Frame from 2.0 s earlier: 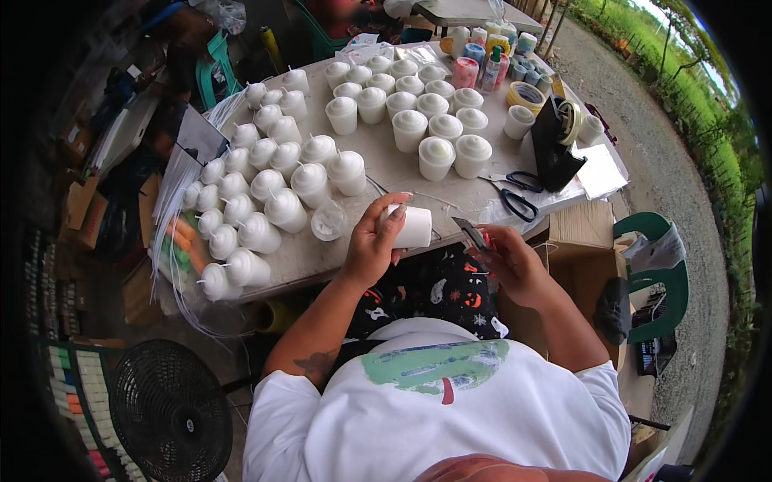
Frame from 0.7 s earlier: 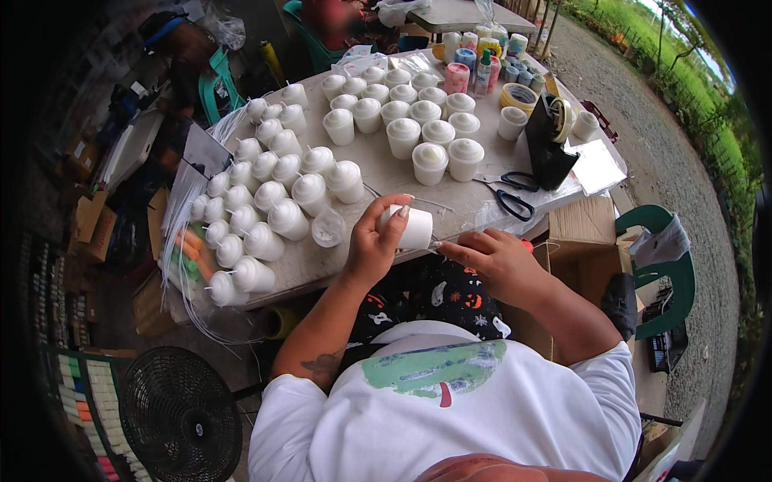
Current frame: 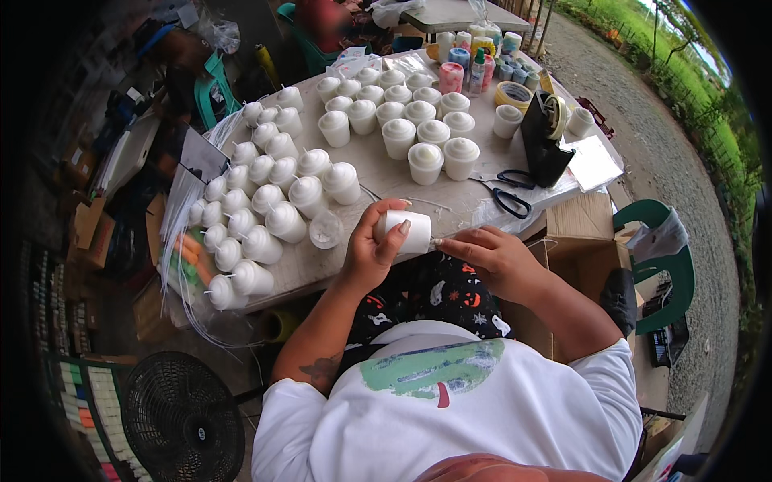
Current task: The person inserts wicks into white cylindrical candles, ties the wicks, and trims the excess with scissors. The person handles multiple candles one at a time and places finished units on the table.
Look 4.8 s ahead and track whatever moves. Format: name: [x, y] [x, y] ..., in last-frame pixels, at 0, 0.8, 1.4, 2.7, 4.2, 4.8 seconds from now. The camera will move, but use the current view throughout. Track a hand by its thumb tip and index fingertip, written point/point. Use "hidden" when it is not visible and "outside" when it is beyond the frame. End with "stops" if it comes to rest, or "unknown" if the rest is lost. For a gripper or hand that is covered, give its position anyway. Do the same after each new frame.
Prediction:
white cylindrical candle: [405, 231] [415, 236] [415, 238] [423, 246] [416, 232] [415, 280]
red-handled utility knife: [481, 236] [474, 227] [496, 230] [496, 227] hidden hidden
left hand: [403, 225]/[402, 206] [421, 265]/[411, 214] [422, 263]/[407, 214] [430, 263]/[423, 232] [430, 247]/[405, 214] [428, 271]/[421, 264]
right hand: [474, 258]/[440, 244] [467, 233]/[456, 219] [473, 245]/[454, 236] [475, 242]/[458, 235] [445, 257]/[437, 242] [513, 117]/[518, 102]

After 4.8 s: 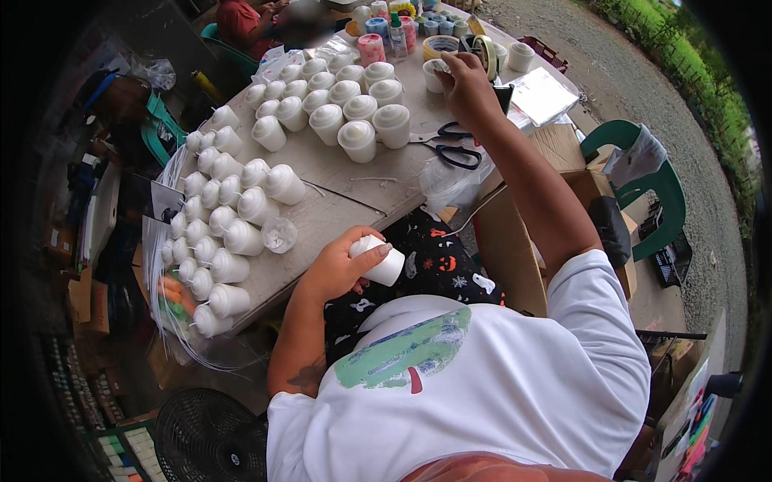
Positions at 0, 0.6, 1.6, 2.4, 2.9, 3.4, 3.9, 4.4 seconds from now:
white cylindrical candle: [378, 260] [368, 185] [370, 179] [430, 176] [445, 188] [463, 196] [455, 190] [454, 192]
long white wick string with needle: [473, 214] [496, 201] [464, 223] [488, 205] [502, 202] [501, 206] [494, 200] [490, 200]
left hand: [386, 248]/[382, 243] [385, 194]/[355, 158] [439, 220]/[429, 222] [439, 194]/[412, 150] [424, 177]/[433, 176] [455, 195]/[454, 186] [450, 193]/[444, 183] [450, 194]/[443, 185]
right hand: [438, 70]/[440, 53] [465, 239]/[460, 235] [465, 232]/[464, 224] [488, 219]/[490, 210] [497, 219]/[496, 210] [486, 219]/[489, 208] [490, 213]/[490, 206] [490, 211]/[491, 204]

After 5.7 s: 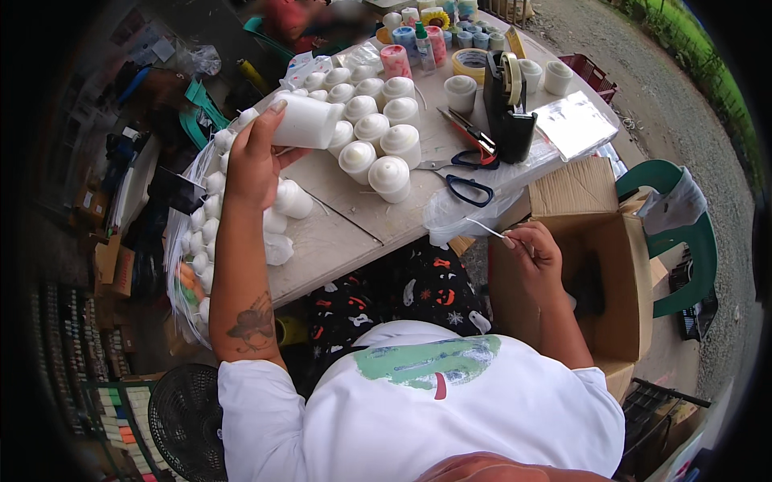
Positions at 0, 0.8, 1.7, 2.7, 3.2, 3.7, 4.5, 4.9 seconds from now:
white cylindrical candle: [303, 122] [453, 248] [454, 245] [474, 255] [469, 250] [469, 251] [437, 123] [429, 124]
long white wick string with needle: [495, 233] [501, 269] [497, 267] [502, 268] [503, 259] [502, 263] [518, 236] [531, 233]
left hand: [286, 113]/[299, 110] [432, 226]/[448, 234] [432, 225]/[445, 232] [459, 240]/[469, 244] [456, 237]/[464, 238] [460, 242]/[463, 240] [446, 144]/[431, 107] [289, 113]/[275, 96]
right hand: [506, 239]/[506, 234] [515, 276]/[513, 270] [514, 277]/[511, 270] [503, 274]/[504, 262] [510, 266]/[511, 260] [513, 269]/[511, 263] [537, 250]/[534, 239] [546, 246]/[545, 240]

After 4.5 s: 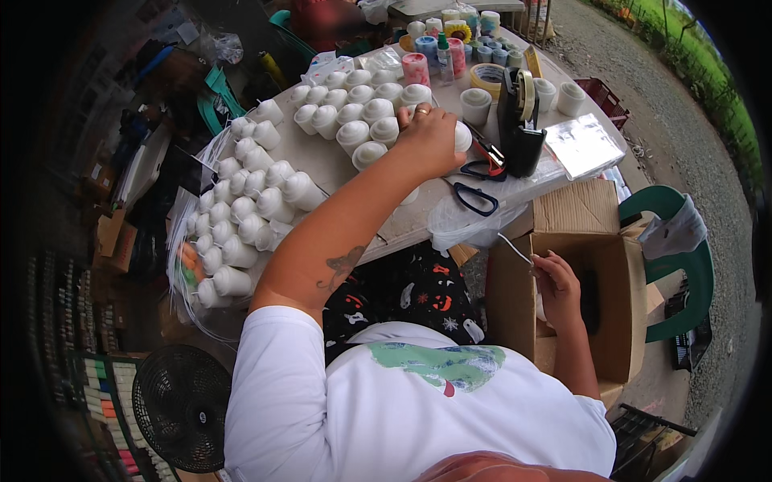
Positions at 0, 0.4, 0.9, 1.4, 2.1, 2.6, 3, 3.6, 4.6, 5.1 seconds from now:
white cylindrical candle: [326, 120] [326, 120] [327, 118] [312, 94] [471, 257] [472, 254] [489, 264] [496, 267] [524, 268] hidden
long white wick string with needle: [521, 254] [533, 253] [529, 259] [521, 263] [509, 284] [503, 284] [506, 285] [520, 270] [534, 250] [531, 236]
left hand: [462, 158]/[451, 122] [314, 110]/[302, 92] [329, 142]/[326, 103] [317, 106]/[315, 84] [444, 226]/[465, 250] [448, 226]/[464, 245] [472, 248]/[481, 252] [480, 263]/[478, 239] [487, 213]/[508, 222] [506, 240]/[525, 241]
right hand: [538, 271]/[536, 259] [547, 268]/[546, 262] [541, 273]/[541, 268] [534, 276]/[535, 273] [519, 296]/[524, 291] [515, 299]/[519, 293] [511, 296]/[515, 289] [512, 286]/[520, 260] [514, 289]/[532, 265] [511, 268]/[508, 251]

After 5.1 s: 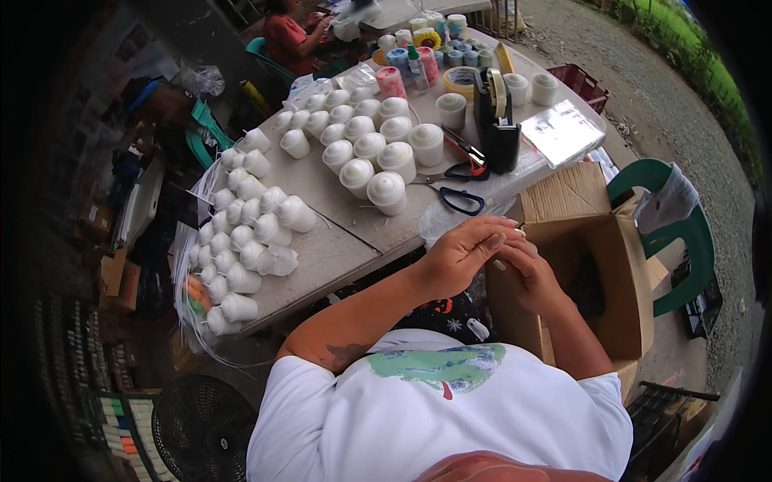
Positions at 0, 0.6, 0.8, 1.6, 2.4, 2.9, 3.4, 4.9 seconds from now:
white cylindrical candle: [296, 143] [290, 148] [296, 146] [281, 170] [465, 259] [476, 282] [456, 277] [455, 268]
long white wick string with needle: [516, 228] [483, 305] [487, 313] [507, 287] [516, 267] [511, 269] [508, 264] [497, 277]
left hand: [491, 236]/[510, 233] [298, 139]/[281, 124] [304, 157]/[282, 142] [298, 188]/[280, 139] [452, 240]/[468, 246] [486, 264]/[490, 258] [458, 251]/[467, 258] [445, 242]/[456, 252]
right hand: [503, 261]/[497, 245] [485, 285]/[485, 270] [495, 307]/[490, 289] [524, 288]/[509, 273] [533, 277]/[533, 271] [529, 273]/[525, 271] [522, 275]/[519, 269] [516, 287]/[516, 282]

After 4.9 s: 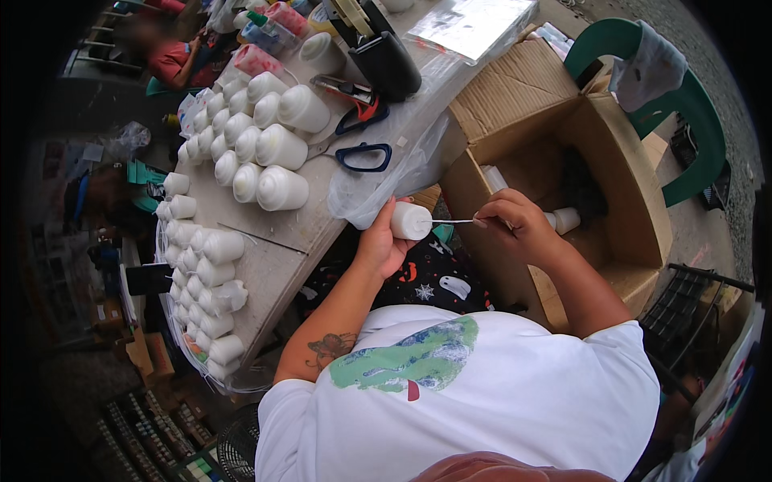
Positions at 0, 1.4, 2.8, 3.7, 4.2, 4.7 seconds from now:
white cylindrical candle: [493, 180] [493, 180] [493, 180] [497, 196] [523, 179] [266, 360]
white cylindrical candle: [410, 221] [425, 219] [509, 170] [488, 180] [494, 176] [211, 400]
white cylindrical candle: hidden hidden [528, 222] [517, 227] [541, 194] [231, 409]
white cylindrical candle: hidden hidden [550, 238] [538, 220] [541, 251] hidden
long white wick string with needle: [456, 222] [462, 222] [490, 178] [441, 174] [357, 209] [148, 398]
left hand: [387, 196]/[407, 200] [412, 199]/[416, 196] [466, 190]/[475, 176] [378, 153]/[404, 182] [283, 88]/[344, 136] unknown
right hand: [484, 225]/[481, 220] [481, 228]/[479, 222] [499, 196]/[512, 155] [557, 244]/[549, 208] [606, 204]/[604, 180] [470, 222]/[426, 192]

